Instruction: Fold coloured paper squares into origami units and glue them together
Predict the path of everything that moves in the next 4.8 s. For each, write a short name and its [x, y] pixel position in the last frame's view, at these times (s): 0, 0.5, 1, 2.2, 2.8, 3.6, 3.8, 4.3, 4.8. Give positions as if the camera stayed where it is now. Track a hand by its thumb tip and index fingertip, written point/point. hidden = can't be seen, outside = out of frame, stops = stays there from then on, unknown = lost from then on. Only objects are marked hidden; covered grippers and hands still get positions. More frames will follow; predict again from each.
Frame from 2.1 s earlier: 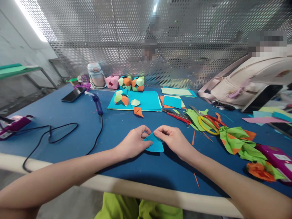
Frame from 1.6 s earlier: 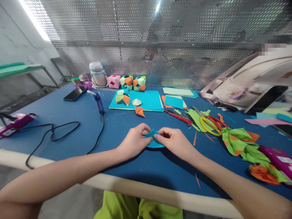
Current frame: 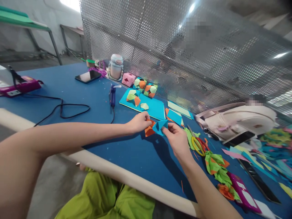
blue origami unit: [160, 127] [153, 130] [151, 133] [149, 132] [149, 134] [150, 131] [153, 130] [160, 128] [155, 127]
orange origami unit: [150, 130] [149, 134] [147, 137] [148, 127] [155, 130] [152, 138] [154, 136] [148, 125] [152, 134]
left hand: [150, 123]/[149, 122] [154, 129]/[150, 126] [148, 130]/[148, 131] [147, 130]/[150, 130] [148, 130]/[149, 132] [150, 131]/[155, 130] [152, 129]/[156, 128] [144, 124]/[148, 123] [151, 131]/[148, 130]
right hand: [161, 127]/[161, 126] [156, 130]/[158, 131] [157, 130]/[155, 131] [150, 132]/[149, 133] [152, 131]/[150, 133] [154, 131]/[154, 132] [157, 129]/[156, 132] [165, 126]/[163, 128] [159, 129]/[157, 132]

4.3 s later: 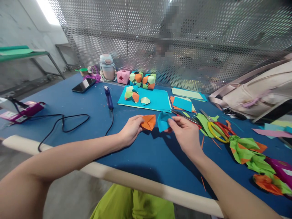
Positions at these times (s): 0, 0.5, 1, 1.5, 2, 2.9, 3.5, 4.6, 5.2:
blue origami unit: [163, 122] [158, 122] [154, 123] [150, 123] [153, 124] [158, 136] [148, 132] [149, 140] [161, 138]
orange origami unit: [148, 122] [154, 132] [152, 128] [152, 131] [154, 131] [153, 132] [154, 128] [153, 136] [154, 132]
left hand: [145, 121]/[149, 119] [154, 127]/[150, 128] [152, 124]/[152, 124] [151, 127]/[155, 126] [153, 132]/[155, 124] [154, 131]/[151, 128] [151, 123]/[156, 124] [153, 132]/[149, 131] [155, 126]/[156, 128]
right hand: [169, 119]/[167, 121] [162, 124]/[161, 127] [157, 127]/[155, 126] [159, 128]/[159, 130] [163, 128]/[160, 129] [158, 129]/[157, 129] [157, 129]/[156, 126] [157, 130]/[154, 130] [160, 127]/[156, 128]

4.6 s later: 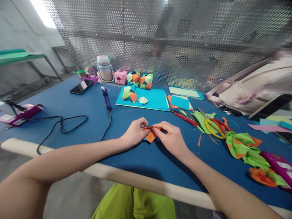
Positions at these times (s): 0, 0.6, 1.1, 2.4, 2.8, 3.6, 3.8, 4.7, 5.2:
blue origami unit: [147, 138] [159, 136] [150, 119] [168, 137] [151, 139] hidden hidden hidden hidden
orange origami unit: [151, 134] [152, 131] [150, 127] [160, 124] [147, 130] [133, 119] [135, 120] [136, 123] [136, 124]
purple hot glue gun: [106, 97] [106, 97] [106, 97] [101, 95] [101, 90] [146, 123] [147, 122] [142, 123] [141, 124]
left hand: [151, 130]/[147, 130] [152, 125]/[153, 127] [150, 124]/[152, 125] [153, 122]/[155, 120] [139, 129]/[145, 126] [132, 122]/[136, 118] [136, 122]/[139, 119] [135, 117]/[139, 123] [134, 118]/[136, 125]
right hand: [155, 128]/[151, 129] [157, 126]/[154, 126] [155, 127]/[153, 124] [104, 103]/[110, 97] [106, 98]/[107, 97] [148, 130]/[152, 132] [149, 129]/[153, 131] [147, 130]/[152, 133] [147, 129]/[152, 133]

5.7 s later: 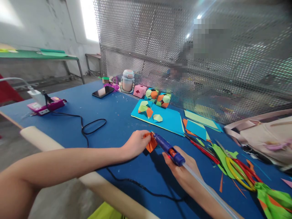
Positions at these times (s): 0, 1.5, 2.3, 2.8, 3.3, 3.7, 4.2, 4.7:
orange origami unit: [151, 142] [152, 141] [151, 137] [153, 140] [156, 148] [154, 146] [155, 148] [154, 149]
purple hot glue gun: [170, 150] [174, 152] [182, 141] [178, 141] stops
left hand: [151, 136]/[149, 144] [151, 135]/[151, 143] [151, 132]/[152, 139] [152, 134]/[151, 141] [154, 142]/[156, 148] [150, 145]/[151, 143] [154, 141]/[155, 141] [155, 141]/[156, 145]
right hand: [165, 154]/[169, 160] [167, 155]/[172, 162] [175, 143]/[172, 144] [183, 164]/[194, 171] [154, 146]/[158, 151] [155, 145]/[157, 147] [159, 142]/[160, 147] [160, 142]/[160, 143]

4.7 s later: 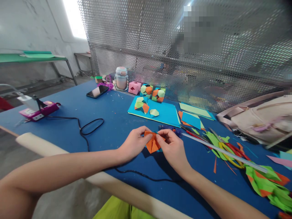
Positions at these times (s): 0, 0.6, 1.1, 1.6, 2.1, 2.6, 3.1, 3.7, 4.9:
blue origami unit: hidden [160, 150] hidden hidden hidden [154, 136] [154, 148] [152, 133] [157, 145]
left hand: [152, 135]/[154, 138] [151, 134]/[154, 137] [151, 135]/[154, 138] [151, 136]/[155, 139] [153, 137]/[153, 141] [152, 138]/[156, 136] [148, 135]/[151, 135] [151, 139]/[151, 136] [150, 141]/[152, 134]
right hand: [157, 134]/[157, 135] [158, 136]/[156, 137] [156, 136]/[157, 138] [157, 135]/[155, 136] [158, 138]/[155, 141] [159, 137]/[156, 140] [158, 136]/[157, 137] [157, 138]/[156, 143] [170, 136]/[167, 136]

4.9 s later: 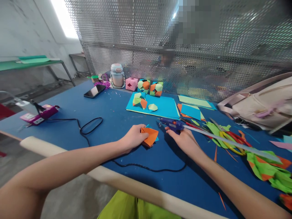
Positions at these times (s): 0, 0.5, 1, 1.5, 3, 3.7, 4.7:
blue origami unit: [156, 139] [149, 127] [149, 128] [149, 128] [149, 128] [149, 128] [156, 139]
purple hot glue gun: [174, 125] [170, 141] [170, 139] [170, 142] [170, 142] [172, 144] [181, 131]
left hand: [149, 135]/[151, 129] [148, 135]/[149, 137] [148, 136]/[149, 138] [148, 136]/[150, 138] [149, 138]/[151, 139] [149, 137]/[151, 139] [149, 136]/[151, 135]
right hand: [169, 129]/[166, 129] [164, 144]/[168, 149] [165, 144]/[170, 149] [166, 145]/[171, 150] [166, 145]/[172, 150] [166, 146]/[171, 152] [172, 134]/[174, 142]

